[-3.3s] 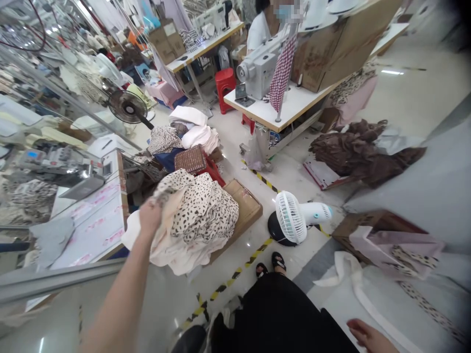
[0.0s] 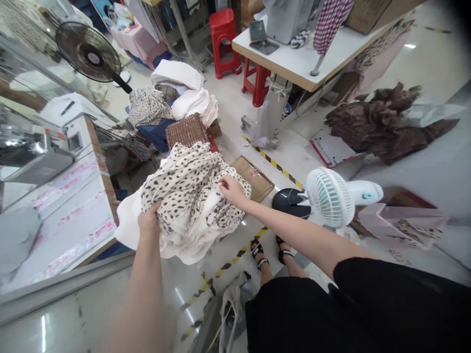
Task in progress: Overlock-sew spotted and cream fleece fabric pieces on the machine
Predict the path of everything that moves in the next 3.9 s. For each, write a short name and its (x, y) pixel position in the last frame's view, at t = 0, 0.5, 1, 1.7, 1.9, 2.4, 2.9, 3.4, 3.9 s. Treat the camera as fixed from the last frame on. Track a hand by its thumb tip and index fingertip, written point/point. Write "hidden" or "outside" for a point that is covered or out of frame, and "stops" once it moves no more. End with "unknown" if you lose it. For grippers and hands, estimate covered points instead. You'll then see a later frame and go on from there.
left hand: (160, 202)/(154, 202) (141, 193)/(134, 194) (194, 193)/(184, 193) (184, 193)/(174, 192) (183, 193)/(174, 193) (205, 191)/(184, 188) (202, 193)/(187, 188) (201, 190)/(189, 190) (211, 195)/(197, 190)
right hand: (221, 187)/(216, 183) (205, 193)/(198, 195) (212, 184)/(209, 179) (227, 190)/(228, 178) (224, 189)/(222, 189) (197, 184)/(196, 187) (208, 189)/(206, 191) (221, 190)/(226, 193) (217, 191)/(215, 190)

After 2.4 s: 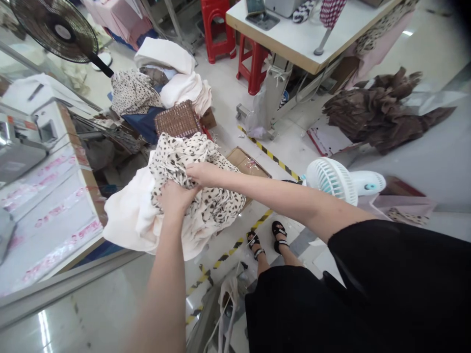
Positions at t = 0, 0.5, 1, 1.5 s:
left hand: (200, 186)/(177, 182) (196, 187)/(180, 183) (195, 185)/(183, 184) (207, 189)/(191, 184)
right hand: (191, 178)/(190, 181) (203, 183)/(201, 185) (218, 184)/(222, 186) (214, 184)/(211, 184)

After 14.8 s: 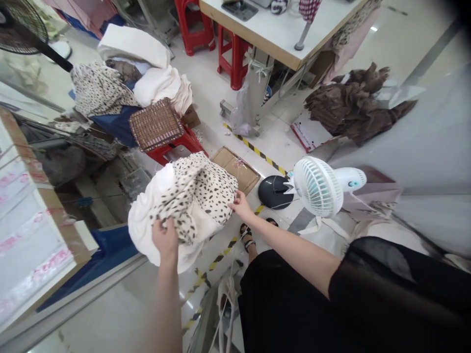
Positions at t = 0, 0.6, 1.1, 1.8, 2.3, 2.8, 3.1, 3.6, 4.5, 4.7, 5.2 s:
left hand: (171, 218)/(170, 220) (197, 214)/(192, 216) (192, 207)/(173, 205) (191, 201)/(180, 203) (196, 203)/(180, 201) (195, 203)/(182, 204) (191, 203)/(180, 205) (203, 201)/(185, 195) (207, 194)/(189, 190) (211, 194)/(192, 194) (205, 194)/(192, 191)
right hand: (229, 204)/(229, 194) (205, 209)/(196, 201) (188, 214)/(183, 211) (192, 220)/(187, 216) (216, 195)/(215, 196) (224, 198)/(222, 198) (211, 203)/(212, 205) (223, 199)/(221, 192) (215, 199)/(214, 192) (206, 211)/(203, 203) (222, 191)/(219, 189)

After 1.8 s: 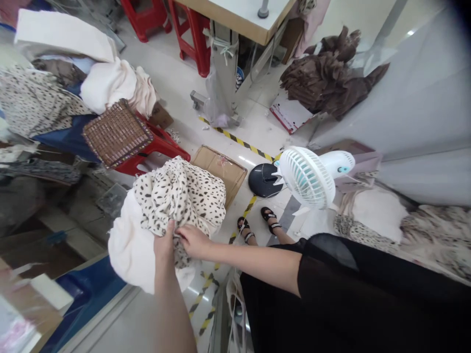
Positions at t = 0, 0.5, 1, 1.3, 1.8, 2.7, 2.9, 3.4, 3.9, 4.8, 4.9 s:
stack of spotted and cream fleece pieces: (167, 221) (166, 220) (167, 217) (168, 215) (168, 214) (171, 213) (172, 211) (173, 209) (174, 209) (170, 217) (168, 219)
left hand: (173, 220)/(162, 223) (180, 221)/(161, 220) (180, 220)/(165, 222) (174, 221)/(163, 224) (188, 215)/(168, 212) (192, 205)/(172, 204) (197, 204)/(176, 207) (190, 206)/(175, 204) (195, 207)/(180, 207) (214, 208)/(196, 208) (215, 208)/(196, 208)
right hand: (178, 243)/(171, 239) (201, 207)/(200, 208) (211, 205)/(210, 206) (198, 215)/(200, 217) (211, 207)/(207, 200) (202, 208)/(200, 201) (194, 224)/(189, 216) (207, 199)/(204, 196) (196, 220)/(193, 213) (183, 205)/(193, 186) (182, 213)/(192, 189)

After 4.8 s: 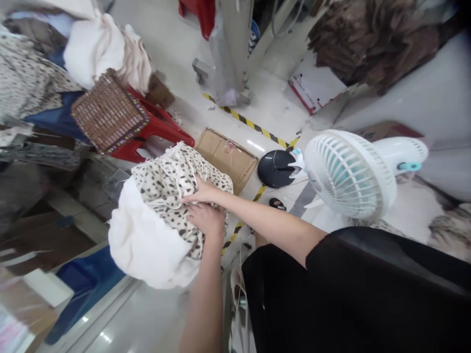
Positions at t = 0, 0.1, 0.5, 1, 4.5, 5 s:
stack of spotted and cream fleece pieces: (168, 214) (165, 216) (160, 227) (151, 232) outside outside
left hand: (218, 204)/(198, 203) (219, 204)/(198, 203) (227, 221)/(209, 207) (163, 239)/(132, 238) outside outside
right hand: (182, 202)/(194, 177) (181, 210)/(193, 181) (189, 199)/(190, 183) (165, 236)/(166, 220) unknown

